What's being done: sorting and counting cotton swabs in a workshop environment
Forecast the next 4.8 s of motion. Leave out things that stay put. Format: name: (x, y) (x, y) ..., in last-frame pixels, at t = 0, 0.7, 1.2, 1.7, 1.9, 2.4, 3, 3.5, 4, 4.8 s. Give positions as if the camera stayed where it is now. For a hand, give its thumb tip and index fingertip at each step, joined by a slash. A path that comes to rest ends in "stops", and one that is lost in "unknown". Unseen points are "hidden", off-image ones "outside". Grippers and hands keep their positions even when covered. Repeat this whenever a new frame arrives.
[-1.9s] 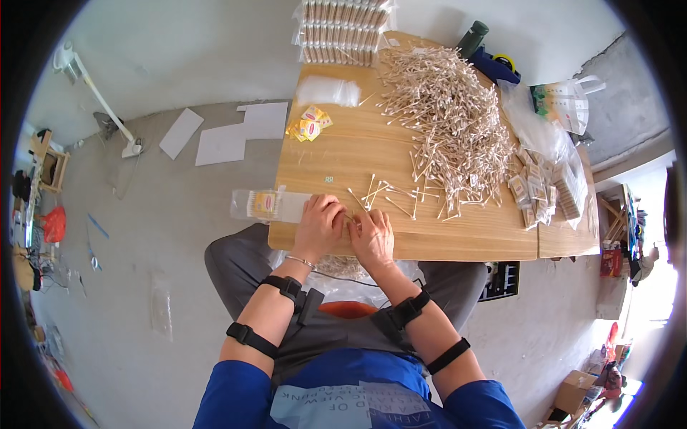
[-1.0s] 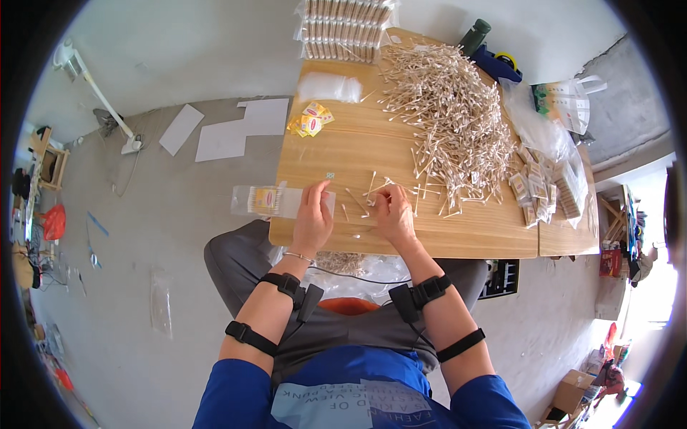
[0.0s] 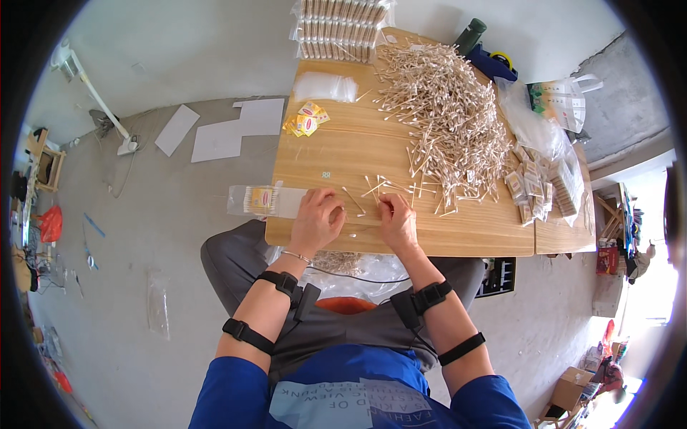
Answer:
left hand: (339, 211)/(340, 204) (358, 231)/(362, 212) (358, 227)/(362, 216) (347, 274)/(362, 269) (349, 239)/(364, 228) (349, 211)/(369, 185) (336, 230)/(332, 211) (336, 225)/(334, 211) (326, 219)/(327, 197) (329, 219)/(330, 193)
right hand: (383, 204)/(382, 197) (377, 222)/(369, 208) (375, 223)/(367, 206) (373, 220)/(366, 210) (370, 218)/(364, 209) (367, 223)/(361, 214) (360, 225)/(367, 212) (362, 209)/(362, 202) (362, 243)/(364, 240) (369, 229)/(370, 225)

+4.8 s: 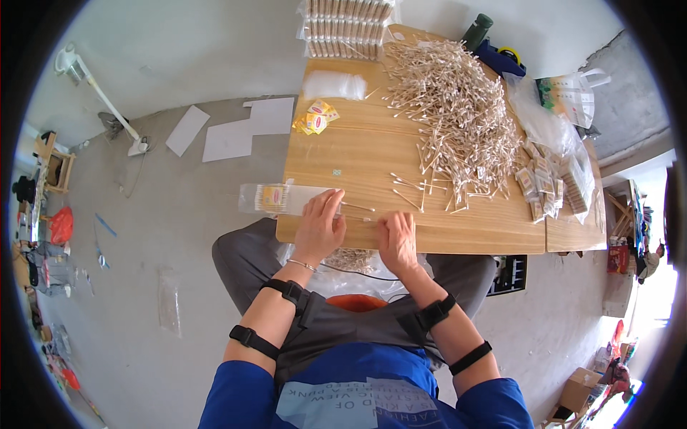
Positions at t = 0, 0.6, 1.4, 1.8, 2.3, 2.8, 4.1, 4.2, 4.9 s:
left hand: (339, 216)/(341, 191) (342, 217)/(341, 211) (342, 218)/(344, 201) (343, 219)/(343, 201) (343, 219)/(341, 203) stops
right hand: (380, 226)/(381, 222) (408, 218)/(413, 208) (409, 189)/(411, 182) (382, 190)/(382, 187) (358, 206)/(361, 203) (398, 178)/(397, 170) (389, 177)/(391, 174) (393, 175)/(397, 173) (386, 243)/(389, 241)

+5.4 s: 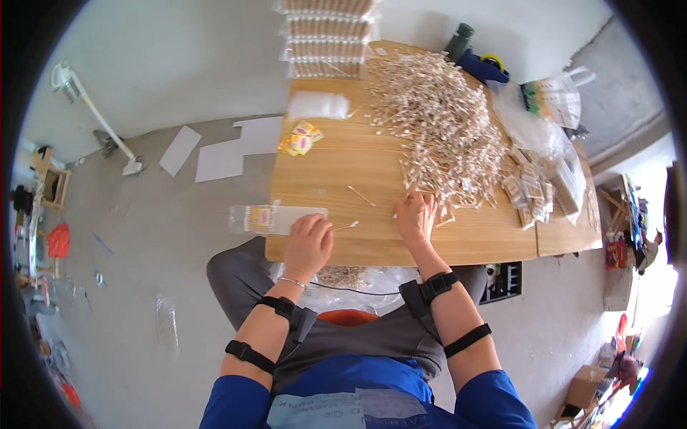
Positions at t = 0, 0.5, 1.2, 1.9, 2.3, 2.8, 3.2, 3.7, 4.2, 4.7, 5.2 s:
small bunch of cotton swabs: (342, 226) (335, 227) (332, 229) (349, 239) stops
wooden cotton swab: hidden hidden (361, 204) (361, 204) (358, 205) (348, 189) (349, 191) (361, 204) (372, 221) (376, 234) (385, 233)
wooden cotton swab: (362, 196) (341, 195) (351, 197) (351, 197) (350, 197) (344, 188) (348, 196) stops
left hand: (328, 234)/(328, 226) (327, 234)/(324, 218) (327, 234)/(323, 210) (346, 231)/(354, 215) (347, 214)/(349, 202) (336, 196)/(336, 192) (341, 194)/(337, 191) (359, 203)/(358, 205) (367, 219)/(369, 223) (373, 228)/(375, 230) (361, 286)/(354, 288)
right hand: (398, 202)/(409, 195) (350, 210)/(347, 207) (349, 237)/(347, 224) (383, 233)/(388, 216) (381, 233)/(387, 216) (383, 233)/(388, 216) (381, 234)/(388, 216) (380, 227)/(387, 215) (357, 239)/(361, 240) (364, 249)/(365, 253) (376, 251)/(369, 257)

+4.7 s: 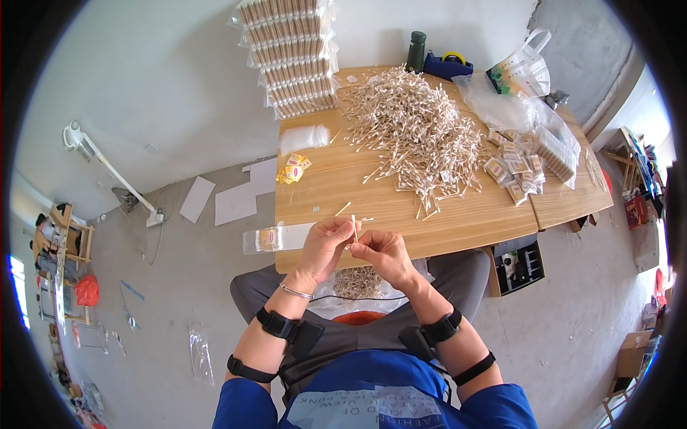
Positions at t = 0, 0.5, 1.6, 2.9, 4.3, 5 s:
left hand: (351, 224)/(354, 226) (362, 284)/(357, 287) (333, 237)/(328, 226) (344, 255)/(341, 243) (346, 259)/(340, 249) (343, 241)/(340, 235)
right hand: (352, 245)/(355, 251) (362, 246)/(359, 254) (350, 247)/(352, 248) (397, 260)/(399, 259) (395, 209)/(400, 186) (396, 230)/(409, 208)

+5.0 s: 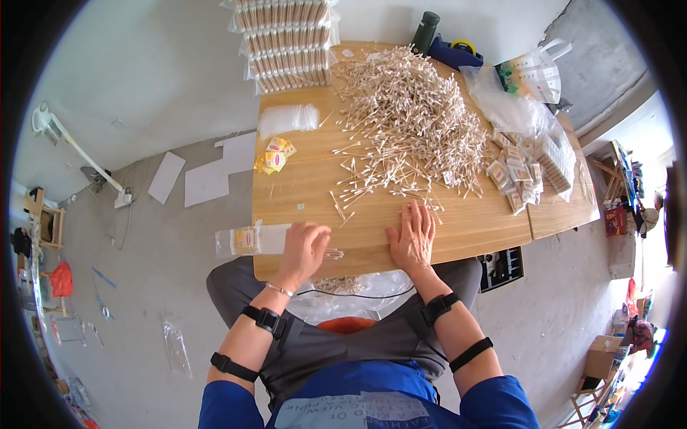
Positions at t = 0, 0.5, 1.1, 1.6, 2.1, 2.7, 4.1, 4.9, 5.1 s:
left hand: (331, 243)/(328, 236) (330, 218)/(328, 211) (323, 219)/(323, 209) (324, 221)/(318, 220) (376, 242)/(376, 226) (362, 234)/(366, 224) (366, 249)/(376, 239) (370, 203)/(371, 180) (379, 243)/(388, 222)

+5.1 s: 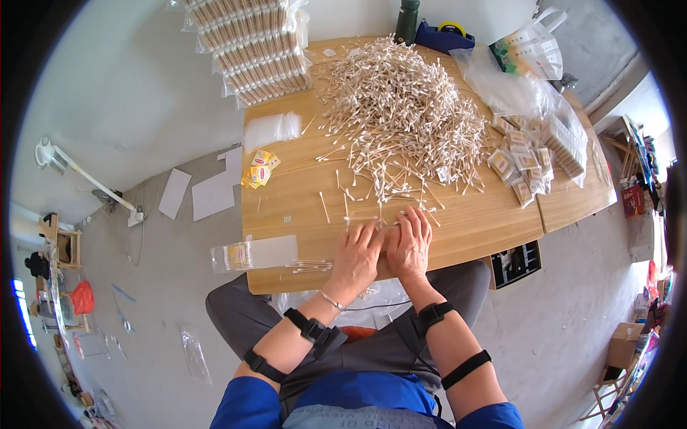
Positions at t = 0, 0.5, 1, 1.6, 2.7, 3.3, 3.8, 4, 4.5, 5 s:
wooden cotton swab: (324, 207) (321, 202) (308, 195) stops
left hand: (373, 250)/(381, 227) (337, 225)/(337, 209) (348, 222)/(345, 211) (336, 216)/(341, 207) (342, 220)/(336, 200) (346, 211)/(343, 203) (342, 214)/(342, 203) (344, 210)/(342, 200) (347, 205)/(343, 202) (342, 206)/(344, 200)

